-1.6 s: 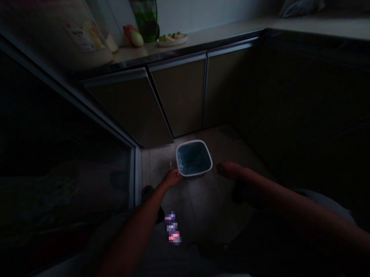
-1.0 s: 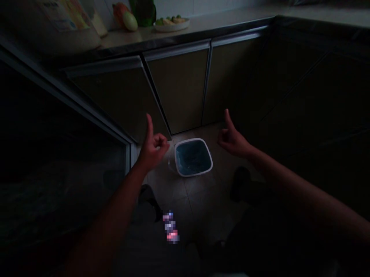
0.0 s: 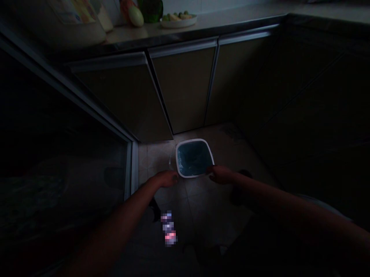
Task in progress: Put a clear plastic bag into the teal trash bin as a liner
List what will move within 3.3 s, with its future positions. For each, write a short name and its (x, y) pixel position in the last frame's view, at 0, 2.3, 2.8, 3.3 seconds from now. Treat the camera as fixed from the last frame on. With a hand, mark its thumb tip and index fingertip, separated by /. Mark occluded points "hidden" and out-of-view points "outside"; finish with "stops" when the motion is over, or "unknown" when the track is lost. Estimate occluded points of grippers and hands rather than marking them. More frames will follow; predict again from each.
left hand: (176, 183)/(179, 179) (170, 178)/(174, 170) (169, 164)/(169, 163) unknown
right hand: (211, 178)/(207, 176) (216, 164)/(212, 161) (210, 152)/(212, 154) (217, 151)/(221, 155)

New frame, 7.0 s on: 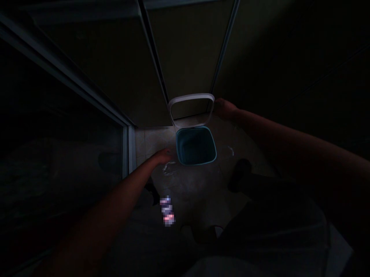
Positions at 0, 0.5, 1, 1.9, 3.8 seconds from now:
clear plastic bag: (195, 173) (195, 173) (203, 179) (205, 196) (194, 178)
left hand: (172, 158)/(171, 153) (176, 155)/(176, 152) (199, 169)/(185, 174) (107, 92)/(148, 129) (172, 174)/(169, 177)

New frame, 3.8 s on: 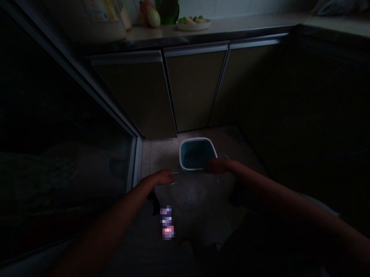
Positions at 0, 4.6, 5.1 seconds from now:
clear plastic bag: (195, 187) hidden (219, 201)

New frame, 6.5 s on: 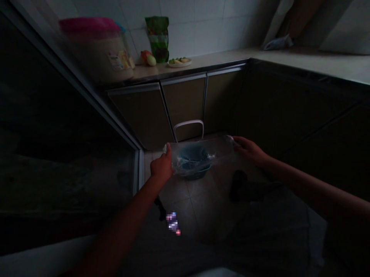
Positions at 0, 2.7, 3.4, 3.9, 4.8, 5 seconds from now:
left hand: (172, 168)/(168, 144) (177, 160)/(176, 154) (183, 165)/(185, 157) (178, 169)/(181, 168) (179, 173)/(181, 176) (178, 172)/(181, 173)
right hand: (233, 146)/(229, 139) (198, 151)/(199, 152) (210, 165)/(204, 161) (217, 161)/(216, 161) (217, 169)/(216, 170) (214, 164)/(212, 165)

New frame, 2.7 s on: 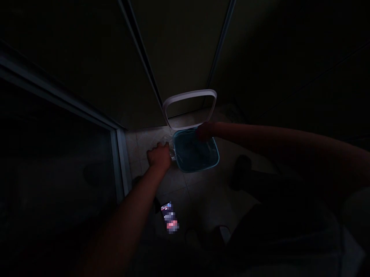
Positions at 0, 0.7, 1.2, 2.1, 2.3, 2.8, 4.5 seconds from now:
left hand: (169, 155)/(168, 144) (178, 160)/(181, 148) (172, 164)/(175, 162) (174, 170)/(176, 172) (172, 168)/(175, 168) (168, 143)/(167, 140) unknown
right hand: (200, 138)/(200, 139) (216, 160)/(207, 152) (225, 154)/(223, 153) (223, 161)/(221, 161) (219, 155)/(216, 155) (215, 135)/(216, 130) (209, 132)/(209, 134)

